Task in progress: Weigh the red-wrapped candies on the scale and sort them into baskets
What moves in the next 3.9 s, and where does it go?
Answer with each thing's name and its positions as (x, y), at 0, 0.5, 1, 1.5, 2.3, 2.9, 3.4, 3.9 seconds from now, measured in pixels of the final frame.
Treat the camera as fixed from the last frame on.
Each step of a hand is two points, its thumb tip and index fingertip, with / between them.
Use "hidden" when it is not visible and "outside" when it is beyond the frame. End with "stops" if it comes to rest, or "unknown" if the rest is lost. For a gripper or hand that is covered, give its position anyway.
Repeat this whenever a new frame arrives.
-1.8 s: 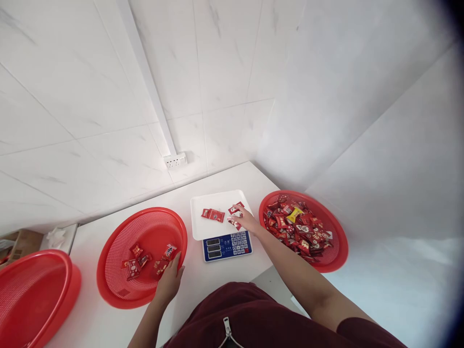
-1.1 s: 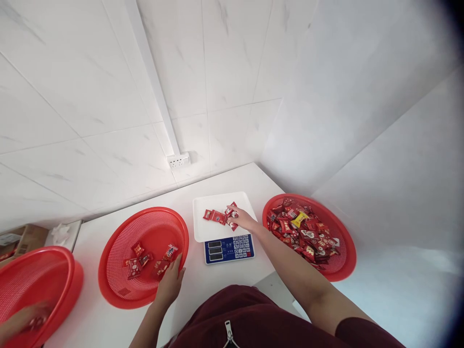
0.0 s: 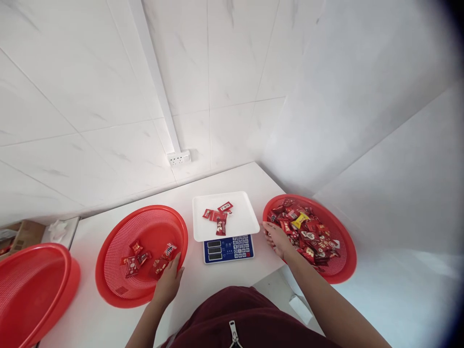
red candy with white edges: hidden (279, 231) (252, 230) (234, 221) stops
left hand: (181, 266)/(180, 254) (181, 265)/(180, 254) (181, 265)/(180, 253) (180, 265)/(179, 253) (167, 249)/(165, 240) (166, 249)/(164, 239) (167, 250)/(164, 241) (171, 251)/(166, 238)
right hand: (260, 224)/(260, 225) (279, 227)/(280, 217) (250, 229)/(250, 222) (264, 229)/(269, 216) (272, 246)/(272, 241) (273, 248)/(272, 242) stops

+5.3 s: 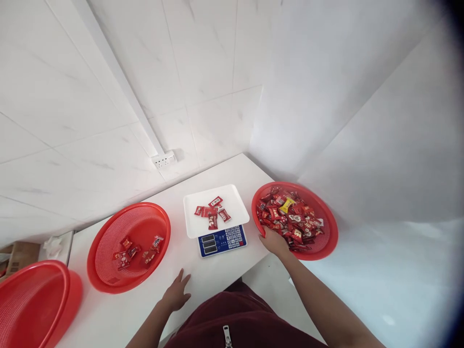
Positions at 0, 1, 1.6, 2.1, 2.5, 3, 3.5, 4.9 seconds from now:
red plastic basket: (35, 304) (35, 304) (73, 280) (132, 246) (151, 263) stops
small red candy: (199, 211) (199, 211) (199, 211) (199, 211) (200, 211) (199, 215) (173, 245) hidden
red candy with white edges: (224, 215) (224, 215) (224, 215) (224, 215) (224, 215) (224, 215) (223, 215) (173, 246)
left hand: (185, 296)/(188, 275) (152, 271)/(138, 262) (114, 270)/(95, 269) (160, 253)/(156, 260) (196, 216)/(198, 209) (197, 216)/(202, 210) (198, 236)/(200, 228) (191, 273)/(185, 260)
right hand: (261, 234)/(261, 228) (260, 236)/(259, 228) (260, 235)/(260, 228) (261, 235)/(260, 228) (260, 235)/(260, 228) (260, 234)/(260, 227) (224, 221)/(221, 214) (207, 221)/(205, 208)

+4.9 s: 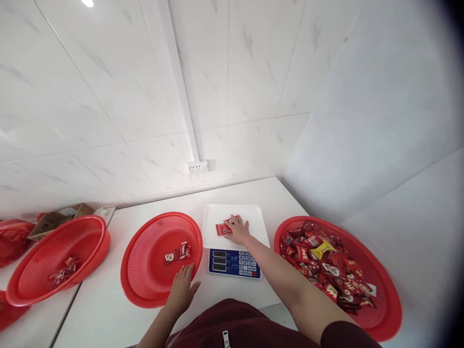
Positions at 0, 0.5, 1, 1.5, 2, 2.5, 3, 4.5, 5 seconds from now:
flat red candy packet: (223, 229) (223, 229) (222, 229) (192, 228) (186, 240) stops
red candy with white label: (233, 220) (247, 223) (171, 229) stops
dark red candy: hidden hidden hidden hidden hidden hidden (303, 255) (253, 229) (253, 229)
orange-red candy: hidden hidden hidden hidden hidden hidden hidden (243, 262) (246, 234)
left hand: (196, 282)/(193, 265) (191, 279)/(192, 264) (189, 280)/(190, 265) (187, 275)/(188, 263) (185, 254)/(183, 246) (187, 257)/(182, 246) (236, 264)/(230, 247) (237, 264)/(232, 258) (240, 269)/(230, 260)
right hand: (223, 235)/(224, 221) (243, 224)/(242, 214) (223, 237)/(218, 225) (199, 238)/(201, 217) (292, 268)/(291, 252) (295, 266)/(290, 253) (287, 245)/(286, 240) (238, 263)/(238, 265) (233, 265)/(229, 264)

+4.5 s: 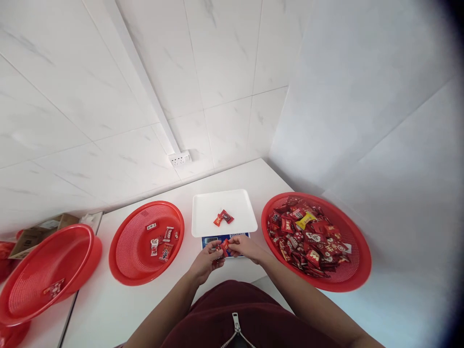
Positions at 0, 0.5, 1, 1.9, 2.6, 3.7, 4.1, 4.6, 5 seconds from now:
orange-red candy: (225, 246) (224, 219) stops
red wrapped candy: hidden (221, 247) (225, 245) (227, 211) stops
red and gold candy: hidden hidden hidden hidden hidden hidden (268, 213) (231, 221) (231, 221)
left hand: (225, 249)/(221, 243) (228, 252)/(219, 246) (225, 247)/(222, 245) (216, 231)/(214, 225) (221, 248)/(221, 243) (211, 254)/(212, 251) (214, 256)/(213, 254) (211, 260)/(210, 259) (219, 257)/(219, 255)
right hand: (226, 247)/(227, 249) (222, 250)/(219, 249) (228, 241)/(229, 243) (274, 228)/(266, 223) (314, 231)/(316, 228) (284, 228)/(282, 216) (273, 215)/(269, 217) (254, 215)/(252, 218) (315, 218)/(317, 213)

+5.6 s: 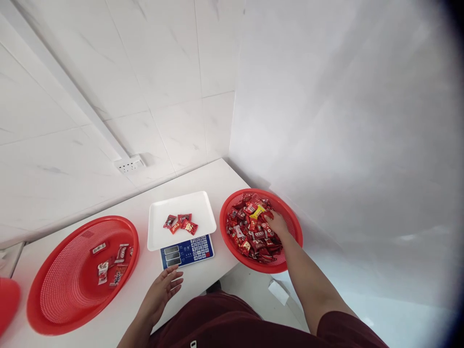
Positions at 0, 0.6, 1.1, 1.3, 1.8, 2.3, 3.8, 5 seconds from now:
red patterned candy packet: hidden hidden hidden hidden hidden hidden (225, 232) (183, 262)
plain red candy packet: hidden hidden hidden hidden hidden hidden (200, 248) (165, 263)
left hand: (177, 270)/(177, 267) (181, 267)/(180, 264) (180, 267)/(180, 264) (181, 265)/(180, 263) (177, 269)/(177, 267) (178, 267)/(179, 264) (202, 241)/(204, 239) (172, 247)/(177, 250)
right hand: (265, 215)/(269, 210) (265, 214)/(269, 209) (266, 214)/(269, 209) (266, 214)/(269, 209) (265, 215)/(268, 211) (264, 216)/(268, 210) (232, 228)/(233, 222) (171, 250)/(177, 251)

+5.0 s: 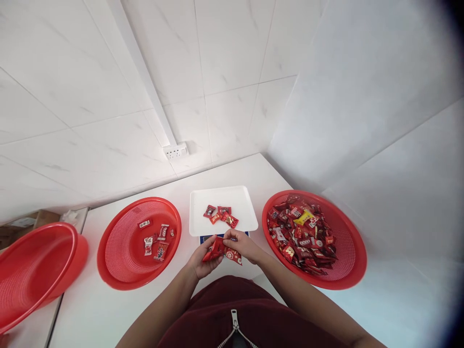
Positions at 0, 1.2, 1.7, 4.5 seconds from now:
red patterned candy packet: (233, 255) (249, 276) (261, 288) hidden
plain red candy packet: (213, 251) (220, 223) stops
left hand: (217, 236)/(223, 241) (234, 261)/(232, 253) (250, 271)/(246, 244) unknown
right hand: (222, 241)/(226, 242) (236, 254)/(228, 248) (247, 263)/(235, 254) (273, 253)/(272, 236)

